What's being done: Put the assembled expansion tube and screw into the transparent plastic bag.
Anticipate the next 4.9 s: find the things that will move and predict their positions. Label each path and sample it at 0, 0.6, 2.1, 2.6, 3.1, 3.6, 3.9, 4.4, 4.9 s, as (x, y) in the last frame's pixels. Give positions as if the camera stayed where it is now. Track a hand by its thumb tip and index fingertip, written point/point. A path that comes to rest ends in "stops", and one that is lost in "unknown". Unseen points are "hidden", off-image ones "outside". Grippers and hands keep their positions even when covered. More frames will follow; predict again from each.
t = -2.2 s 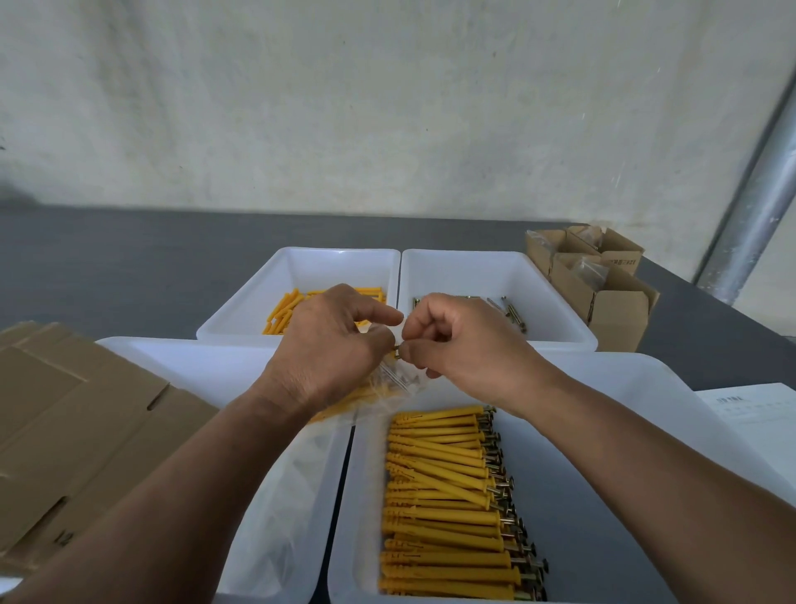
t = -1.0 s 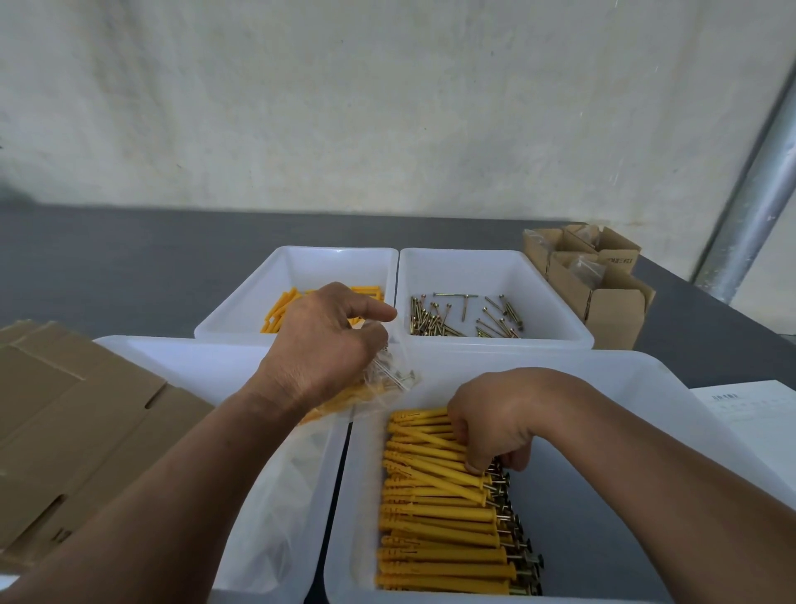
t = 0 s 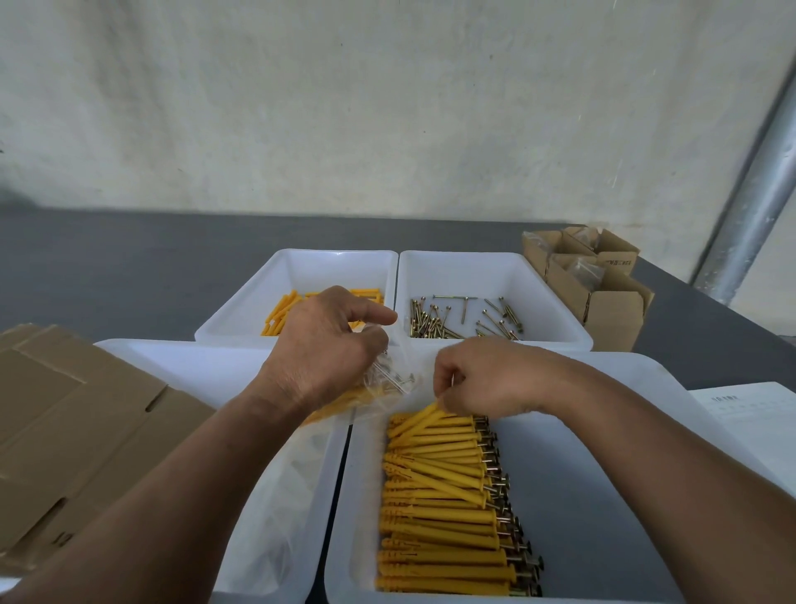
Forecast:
bunch of yellow expansion tubes with screws: (425, 417) (444, 313) hidden hidden hidden hidden hidden hidden hidden
bunch of yellow expansion tubes with screws: hidden hidden hidden hidden hidden (435, 423) (434, 424) (426, 411) (438, 321)
right hand: (441, 396)/(434, 397) (475, 289)/(470, 295) (398, 337)/(372, 335) (455, 367)/(437, 376) (466, 411)/(459, 406) (477, 428)/(485, 429) (483, 434)/(489, 437) (458, 399)/(441, 399) (461, 293)/(462, 302)

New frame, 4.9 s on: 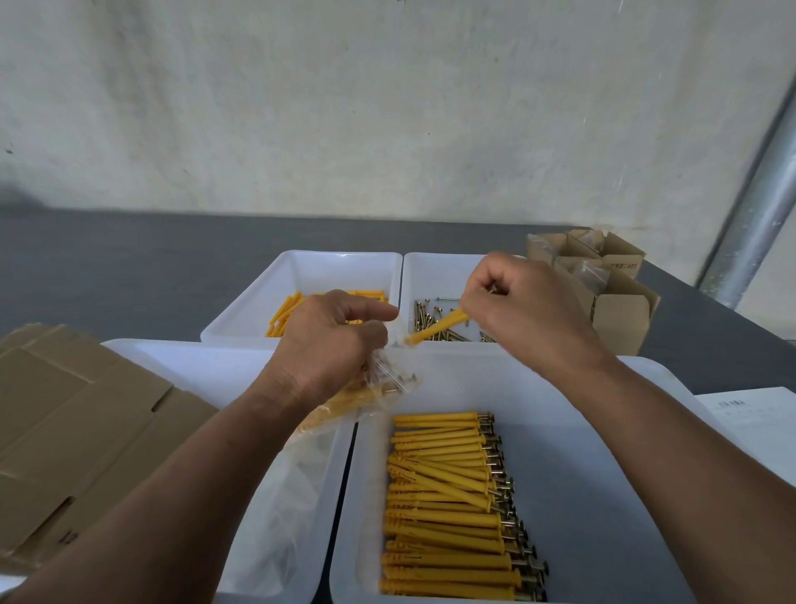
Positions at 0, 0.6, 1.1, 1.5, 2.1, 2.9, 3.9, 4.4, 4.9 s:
bunch of yellow expansion tubes with screws: (443, 324) (423, 311) (421, 313) (414, 318) (407, 324) hidden hidden hidden hidden
bunch of yellow expansion tubes with screws: hidden hidden hidden hidden hidden (443, 486) (438, 476) (438, 455) (453, 336)
left hand: (378, 331)/(400, 310) (368, 324)/(391, 301) (369, 319)/(393, 294) (375, 319)/(399, 296) (394, 328)/(417, 308) (380, 326)/(400, 298) stops
right hand: (466, 296)/(468, 305) (446, 298)/(442, 299) (444, 301)/(447, 303) (433, 307)/(432, 307) (388, 323)/(389, 310) (456, 310)/(438, 318) (460, 483)/(476, 470) (463, 454)/(454, 448) (469, 292)/(471, 307)

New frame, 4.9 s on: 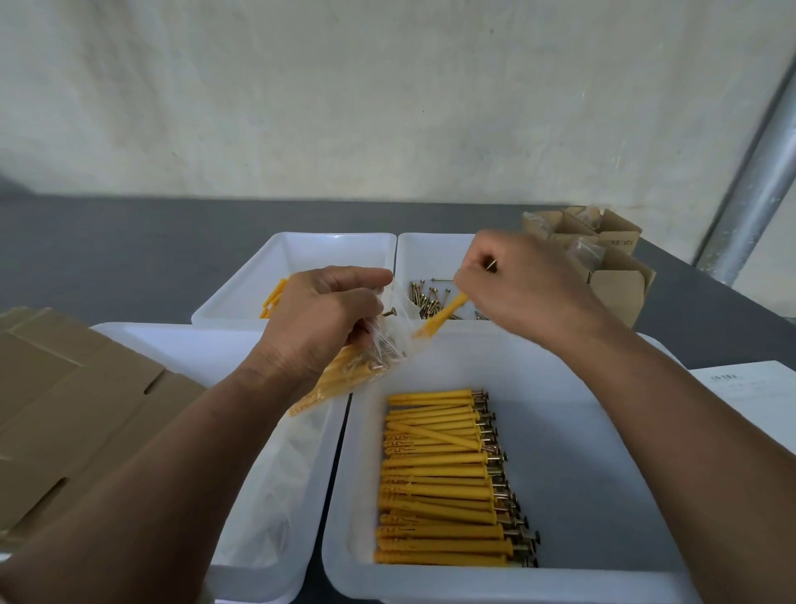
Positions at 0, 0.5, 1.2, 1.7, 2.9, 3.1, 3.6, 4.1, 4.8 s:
clear plastic bag of yellow anchors: (356, 362) (356, 361) (350, 355) (363, 354) (571, 386) (571, 352) (555, 331) (534, 306) (551, 328)
bunch of yellow expansion tubes with screws: (445, 313) (418, 281) (414, 280) (401, 294) hidden hidden hidden hidden hidden
left hand: (371, 306)/(390, 277) (368, 304)/(389, 275) (356, 297)/(383, 267) (379, 303)/(413, 273) (528, 367)/(522, 322) (563, 386)/(555, 333) (583, 351)/(590, 328) (558, 319)/(564, 298) (561, 326)/(575, 321)
right hand: (461, 268)/(463, 283) (440, 255)/(435, 263) (447, 253)/(437, 260) (380, 296)/(380, 282) (568, 309)/(548, 324) (573, 271)/(567, 287) (572, 200)/(568, 222) (557, 226)/(563, 249) (541, 247)/(541, 238)

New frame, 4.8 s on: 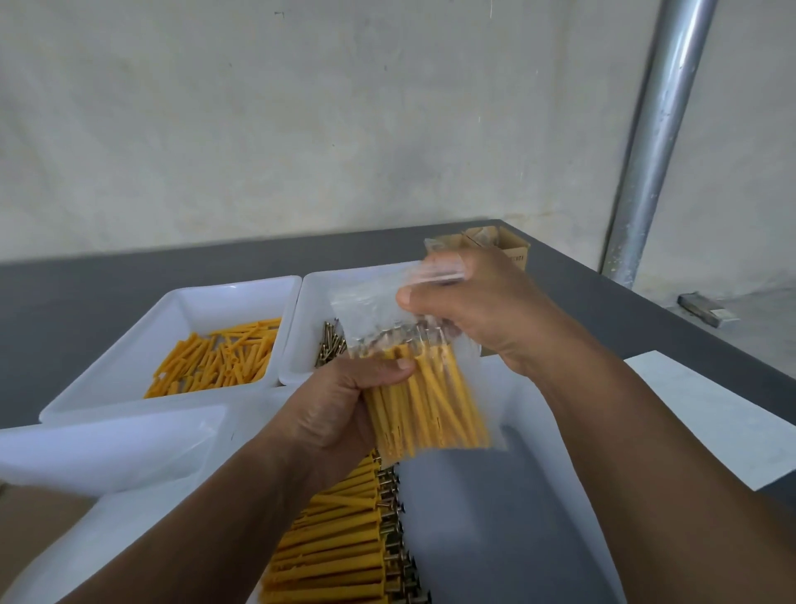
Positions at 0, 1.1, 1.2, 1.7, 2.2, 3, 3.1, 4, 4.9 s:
clear plastic bag of yellow anchors: (413, 374) (452, 422) (454, 415) (412, 317) (402, 337) (438, 363) (458, 381) (528, 415) (524, 394)
left hand: (418, 373)/(439, 360) (410, 375)/(424, 386) (409, 382)/(425, 377) (365, 355)/(387, 333) (371, 326)/(387, 314) (422, 373)/(428, 363) (435, 398)/(437, 397) (414, 383)/(413, 382) (147, 380)/(154, 370)
right hand: (392, 294)/(395, 283) (430, 384)/(441, 383) (433, 369)/(448, 370) (448, 256)/(461, 247) (448, 286)/(433, 281) (474, 257)/(470, 278) (476, 269)/(475, 293) (533, 306)/(541, 307) (277, 403)/(286, 416)

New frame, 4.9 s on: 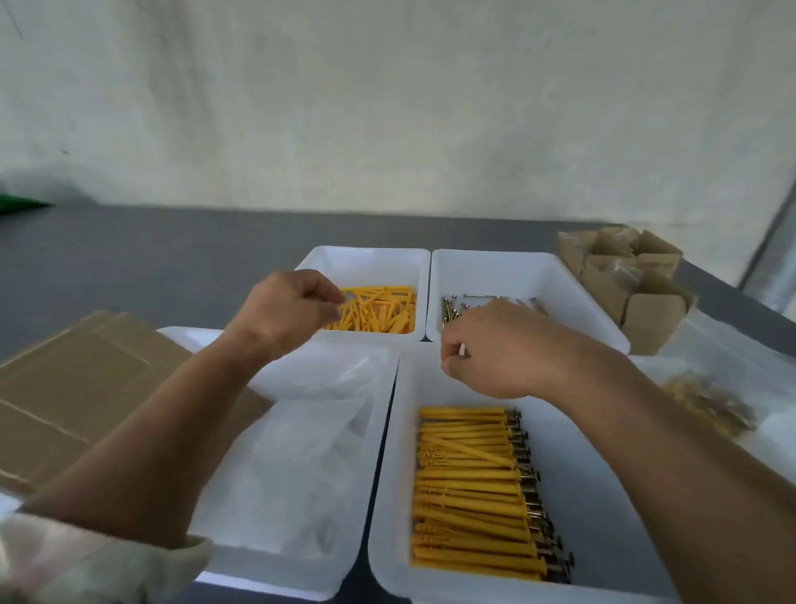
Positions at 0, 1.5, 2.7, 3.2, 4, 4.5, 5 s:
empty clear plastic bag: (305, 430) (361, 383) (442, 268) (436, 276) (379, 328) (410, 338) (432, 322)
left hand: (334, 311)/(342, 304) (399, 329)/(409, 322) (375, 444)/(380, 406) (349, 377)/(369, 384) (318, 297)/(326, 306) (342, 288)/(343, 308) (373, 337)/(369, 324)
right hand: (445, 351)/(445, 364) (390, 341)/(395, 342) (527, 257)/(520, 262) (511, 275)/(505, 276) (440, 383)/(433, 377) (462, 294)/(456, 324) (498, 279)/(482, 296)

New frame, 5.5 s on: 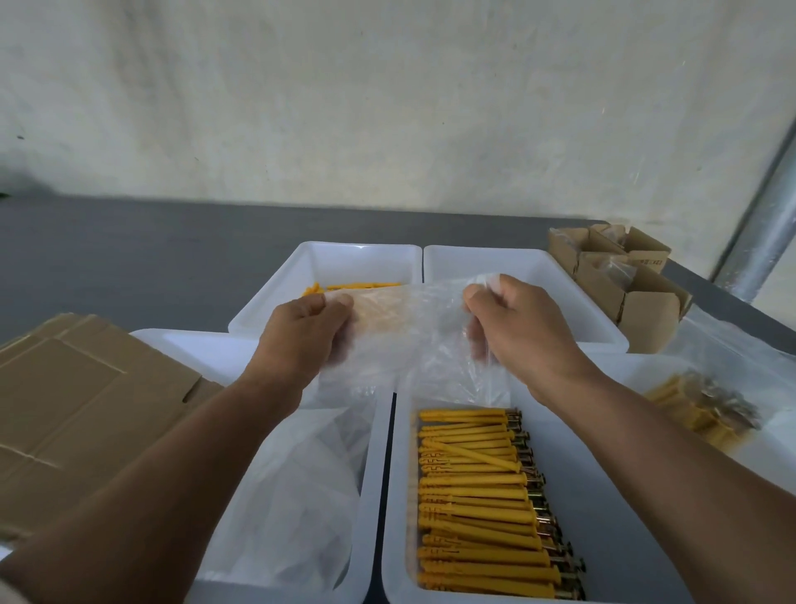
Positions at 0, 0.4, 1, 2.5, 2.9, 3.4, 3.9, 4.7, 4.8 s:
empty clear plastic bag: (413, 339) (403, 335) (407, 334) (401, 337) (431, 374) (428, 383) (418, 376) (427, 375) (426, 376)
left hand: (343, 298)/(348, 326) (321, 282)/(330, 309) (324, 286)/(323, 321) (326, 301)/(321, 280) (454, 363)/(426, 336) (445, 354)/(416, 369) (417, 339)/(406, 365) (431, 352)/(416, 355) (429, 342)/(407, 346)
right hand: (475, 288)/(466, 315) (463, 280)/(466, 311) (466, 282)/(470, 318) (466, 295)/(460, 325) (429, 329)/(417, 347) (419, 336)/(426, 348) (432, 330)/(428, 341) (441, 355)/(426, 335) (440, 355)/(425, 333)

